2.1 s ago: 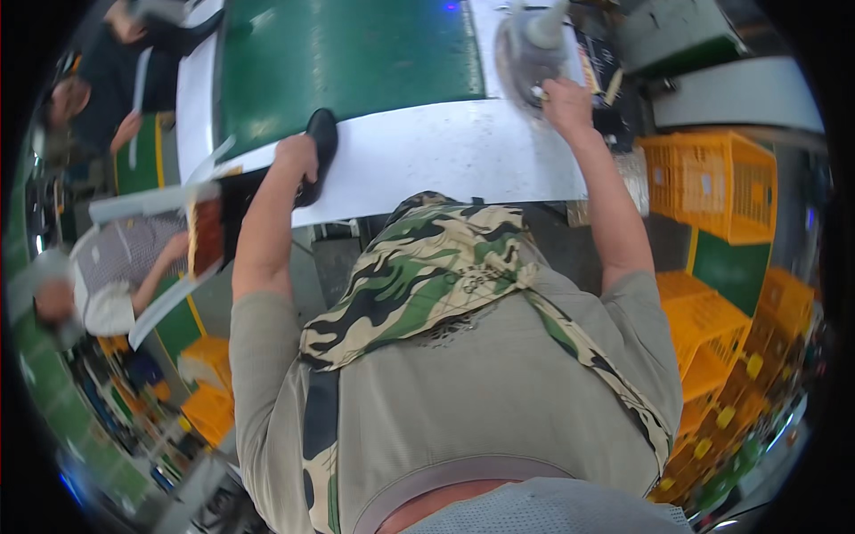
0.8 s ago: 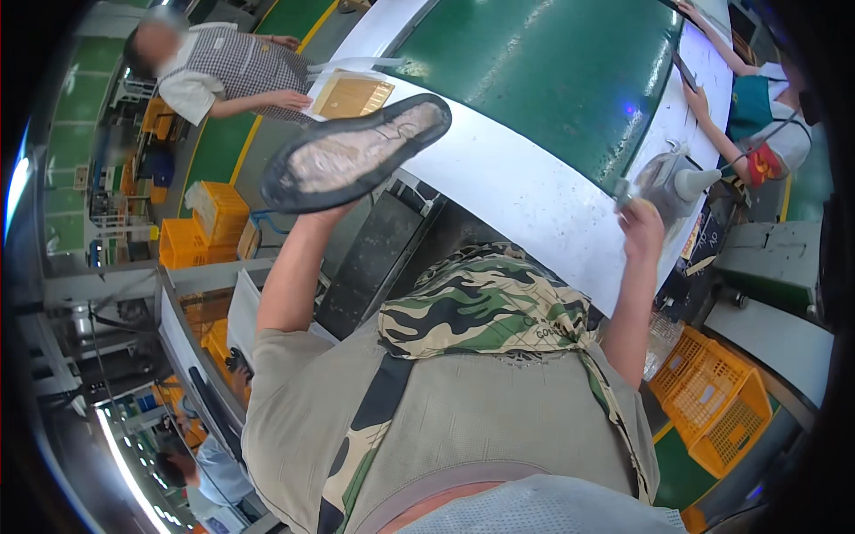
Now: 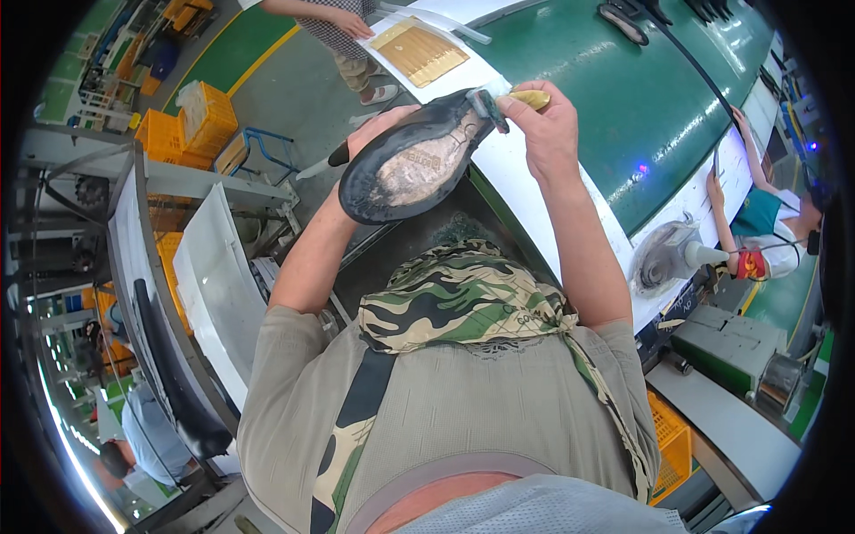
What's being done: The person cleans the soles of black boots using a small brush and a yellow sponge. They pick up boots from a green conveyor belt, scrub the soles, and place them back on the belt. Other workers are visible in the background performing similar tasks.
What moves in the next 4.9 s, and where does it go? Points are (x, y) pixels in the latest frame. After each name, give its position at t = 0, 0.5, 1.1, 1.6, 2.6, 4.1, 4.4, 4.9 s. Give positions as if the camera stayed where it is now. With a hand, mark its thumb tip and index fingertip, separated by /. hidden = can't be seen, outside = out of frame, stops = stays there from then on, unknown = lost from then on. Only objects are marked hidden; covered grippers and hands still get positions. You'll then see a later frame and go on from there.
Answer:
tall black buckled boot with plastic strips: (414, 160) (422, 153) (419, 150) (434, 151) (409, 224) (420, 213) (413, 218) (420, 212)
small yellow-handled brush: (508, 104) (479, 111) (471, 103) (440, 59) (446, 129) (486, 178) (471, 175) (452, 149)
left hand: (420, 145)/(423, 111) (444, 158)/(433, 118) (436, 151)/(425, 116) (427, 180)/(433, 150) (394, 226)/(441, 183) (441, 184)/(441, 198) (442, 185)/(452, 189) (434, 170)/(458, 182)
right hand: (502, 101)/(512, 93) (467, 113)/(475, 99) (465, 100)/(474, 90) (438, 69)/(449, 54) (448, 139)/(456, 122) (491, 192)/(500, 170) (476, 189)/(484, 168) (453, 161)/(462, 149)

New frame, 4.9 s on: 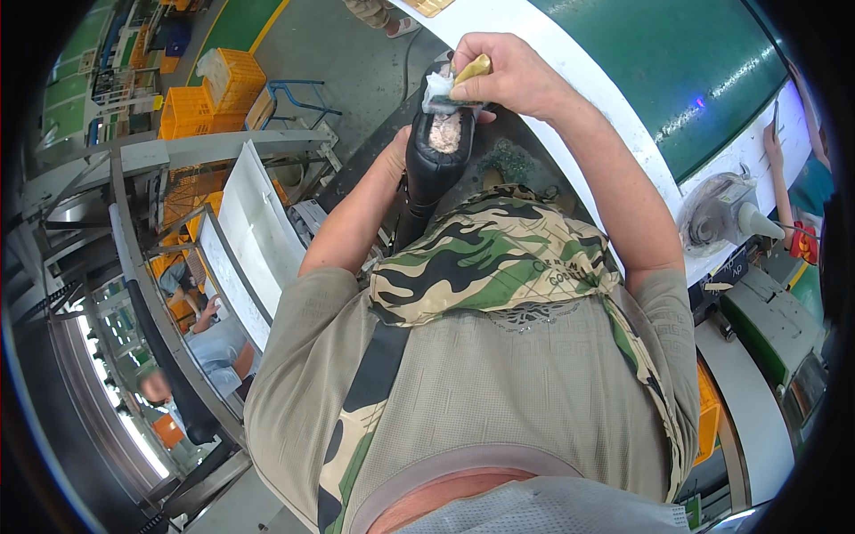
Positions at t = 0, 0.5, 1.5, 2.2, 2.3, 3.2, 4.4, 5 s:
tall black buckled boot with plastic strips: (436, 154) (419, 140) (259, 183) (237, 272) (238, 265) hidden (29, 199) (58, 241)
small yellow-handled brush: (454, 84) (464, 114) (572, 74) (474, 29) (461, 30) (513, 65) (508, 92) (445, 103)
left hand: (446, 107)/(477, 116) (415, 128)/(444, 112) (223, 208)/(222, 205) (226, 305)/(229, 304) (220, 292)/(221, 294) unknown
right hand: (457, 97)/(466, 83) (471, 119)/(475, 102) (580, 73)/(587, 67) (481, 21)/(488, 16) (468, 24)/(475, 17) (521, 57)/(524, 51) (508, 87)/(515, 81) (447, 98)/(453, 93)

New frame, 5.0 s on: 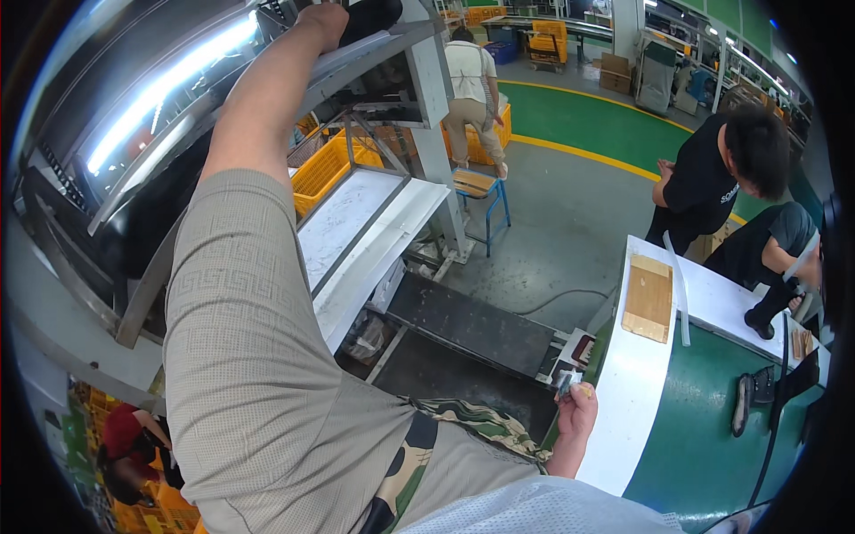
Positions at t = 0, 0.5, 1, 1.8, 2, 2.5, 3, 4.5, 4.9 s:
small yellow-handled brush: (570, 384) (571, 384) (576, 390) (593, 413) (587, 409) (587, 417) (591, 454) (617, 510) (614, 510)
left hand: (330, 36)/(327, 32) (339, 31)/(335, 23) (524, 76)/(520, 47) (371, 457)/(360, 458) (400, 446)/(392, 444) (413, 428)/(410, 427) (461, 370)/(457, 369) (583, 417)/(579, 415) (588, 418)/(580, 415)
right hand: (575, 385)/(579, 386) (576, 386)/(580, 387) (586, 394)/(584, 394) (605, 415)/(603, 416) (598, 408)/(597, 411) (593, 420)/(597, 419) (597, 454)/(595, 460) (619, 514)/(617, 515) (615, 515)/(614, 515)

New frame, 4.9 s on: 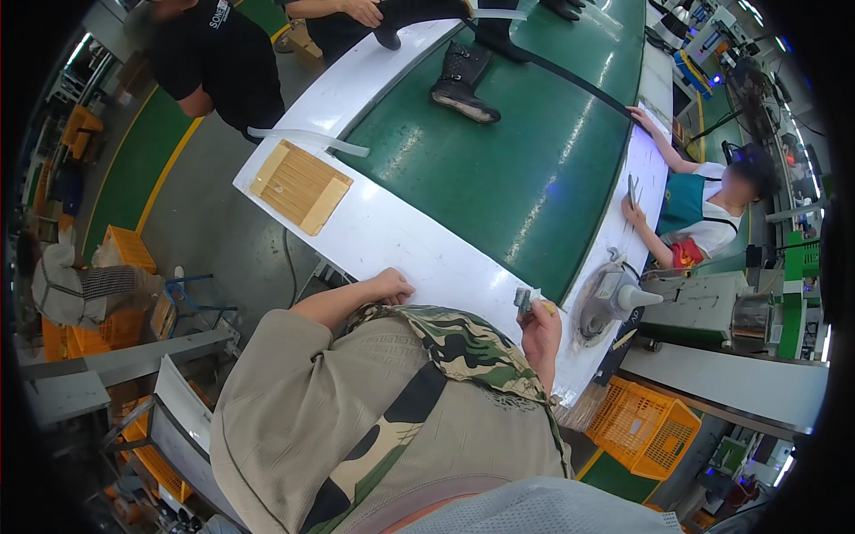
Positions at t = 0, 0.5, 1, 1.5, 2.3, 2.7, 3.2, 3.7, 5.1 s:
small yellow-handled brush: (530, 300) (528, 294) (525, 289) (511, 279) (521, 289) (522, 290) (523, 286) (523, 287) (536, 291)
left hand: (412, 290)/(406, 297) (413, 288)/(406, 297) (411, 285)/(409, 292) (410, 292)/(407, 290) (405, 289)/(404, 292) (404, 289)/(402, 293) (405, 289)/(403, 293) (405, 289)/(402, 293) (425, 126)/(411, 122)
right hand: (536, 302)/(536, 301) (534, 294)/(535, 294) (532, 288)/(532, 288) (520, 278)/(522, 280) (529, 287)/(528, 288) (527, 287)/(528, 288) (528, 286)/(529, 286) (528, 286)/(530, 286) (540, 290)/(540, 292)

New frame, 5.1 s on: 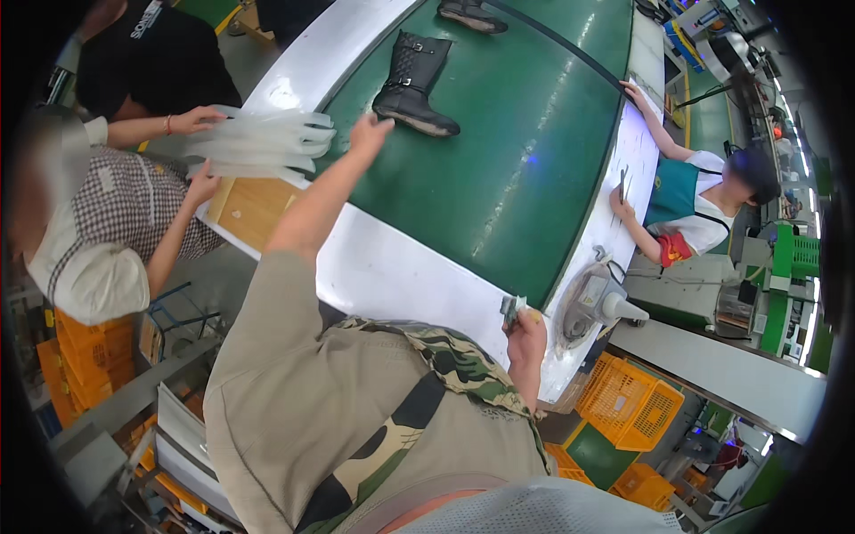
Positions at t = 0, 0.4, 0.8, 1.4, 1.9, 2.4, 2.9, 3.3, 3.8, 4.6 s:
small yellow-handled brush: (517, 310) (517, 325) (522, 295) (513, 290) (508, 289) (513, 277) (517, 296) (519, 307) (516, 312) (508, 312)
shorter black boot with two buckles: (414, 87) (413, 80) (404, 75) (316, 76) (251, 49) (207, 72) (231, 157) stops
left hand: (391, 123)/(375, 118) (406, 91)/(385, 91) (411, 104)/(410, 100) (355, 89)/(353, 80) (277, 55)/(281, 42) (256, 72)/(250, 60) (313, 118)/(313, 115) (400, 281)/(401, 277) stops
right hand: (521, 309)/(522, 310) (524, 326)/(525, 329) (529, 297)/(530, 299) (519, 287)/(519, 289) (514, 289)/(517, 291) (519, 278)/(520, 280) (527, 300)/(527, 302) (528, 306)/(527, 309) (525, 309)/(524, 311) (517, 310)/(517, 312)

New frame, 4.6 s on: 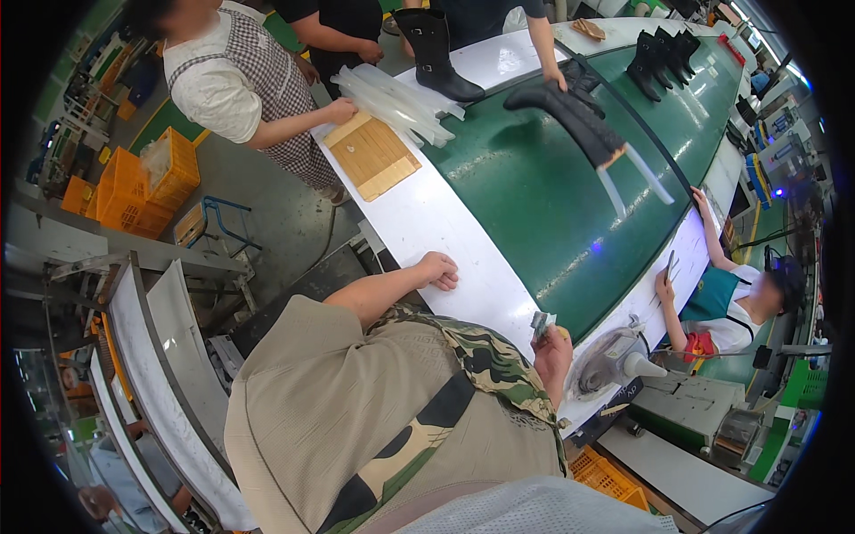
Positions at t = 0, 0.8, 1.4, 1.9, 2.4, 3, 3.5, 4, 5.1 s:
small yellow-handled brush: (545, 324) (542, 317) (539, 313) (537, 310) (536, 311) (535, 310) (543, 329) (548, 321) (561, 338)
tall black quilted boot with plastic strips: (572, 117) (572, 117) (572, 117) (572, 117) (572, 117) (572, 117) (572, 117) (572, 117) (566, 50)
left hand: (454, 269)/(455, 270) (396, 94)/(382, 84) (444, 276)/(436, 280) (444, 270)/(439, 274) (444, 270)/(438, 274) (443, 269)/(438, 274) (456, 266)/(449, 269) (521, 193)/(513, 195) (544, 155)/(536, 159)
right hand: (554, 325)/(553, 327) (551, 316)/(550, 319) (546, 312)/(546, 315) (545, 311)/(545, 313) (545, 309)/(544, 312) (543, 309)/(543, 311) (551, 330)/(550, 331) (557, 323)/(555, 326) (569, 341)/(566, 344)

